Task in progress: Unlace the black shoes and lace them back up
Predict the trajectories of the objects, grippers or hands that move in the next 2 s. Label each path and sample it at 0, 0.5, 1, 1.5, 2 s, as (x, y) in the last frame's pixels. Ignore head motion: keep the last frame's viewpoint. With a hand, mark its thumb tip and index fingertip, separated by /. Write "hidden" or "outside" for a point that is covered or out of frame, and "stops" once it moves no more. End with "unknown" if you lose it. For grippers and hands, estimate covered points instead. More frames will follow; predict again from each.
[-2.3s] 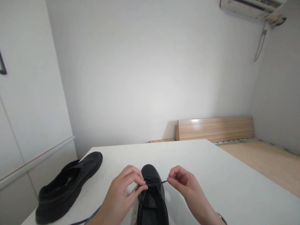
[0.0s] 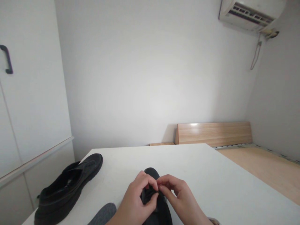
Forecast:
black leather shoe: (157, 203) (157, 203) (157, 203) (169, 199) (179, 196)
left hand: (151, 193)/(156, 193) (152, 187)/(158, 186) (149, 186)/(153, 195) (147, 181)/(149, 189) (144, 178)/(146, 184)
right hand: (158, 185)/(154, 189) (159, 187)/(155, 190) (168, 192)/(166, 192) unknown

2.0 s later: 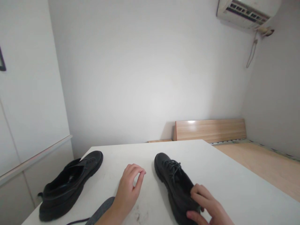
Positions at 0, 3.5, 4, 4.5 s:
black leather shoe: (177, 186) (206, 164) stops
left hand: (144, 172)/(146, 177) (148, 167)/(150, 172) unknown

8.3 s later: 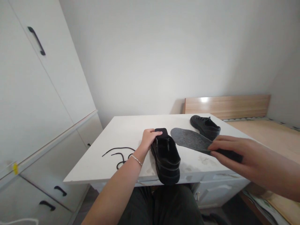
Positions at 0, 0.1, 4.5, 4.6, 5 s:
gray insole: (202, 143) (194, 142) hidden hidden hidden
right hand: (210, 153)/(210, 155) (205, 149)/(207, 153) unknown

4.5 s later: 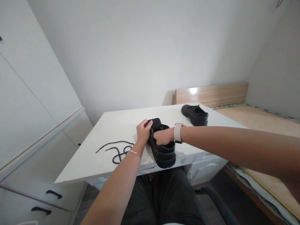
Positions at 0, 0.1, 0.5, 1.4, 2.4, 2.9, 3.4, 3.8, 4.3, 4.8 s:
black leather shoe: (162, 146) (162, 146) (161, 143) (162, 144) (161, 144) (161, 143) (162, 144) (163, 137) stops
black shoelace: (119, 151) (119, 151) (119, 151) (119, 151) (119, 151) (119, 151) (124, 154) (124, 136) (142, 116) (144, 96)
left hand: (152, 121)/(151, 121) (152, 121)/(151, 121) (152, 121)/(151, 121) (152, 121)/(151, 122) (152, 120)/(151, 124) (135, 123)/(137, 121) (117, 151)/(113, 155) (118, 122)/(116, 126) (127, 101)/(129, 101) (72, 88)/(73, 74)

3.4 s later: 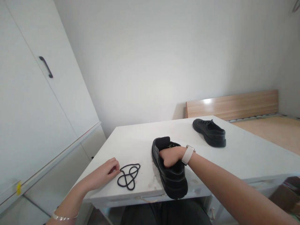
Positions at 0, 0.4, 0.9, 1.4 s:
black leather shoe: (169, 167) (166, 162) stops
black shoelace: (128, 176) (126, 157) (140, 141) (147, 117)
left hand: (122, 171)/(118, 174) (123, 140)/(122, 144) (130, 122)/(133, 121) (87, 111)/(90, 100)
right hand: (162, 171)/(166, 168) (154, 139)/(152, 143) (139, 118)/(135, 123) (198, 89)/(198, 87)

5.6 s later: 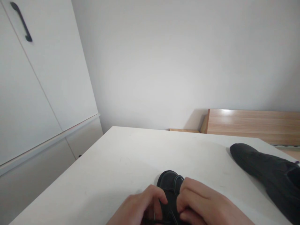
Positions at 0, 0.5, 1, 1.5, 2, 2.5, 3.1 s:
black leather shoe: hidden (190, 222) outside outside outside hidden hidden

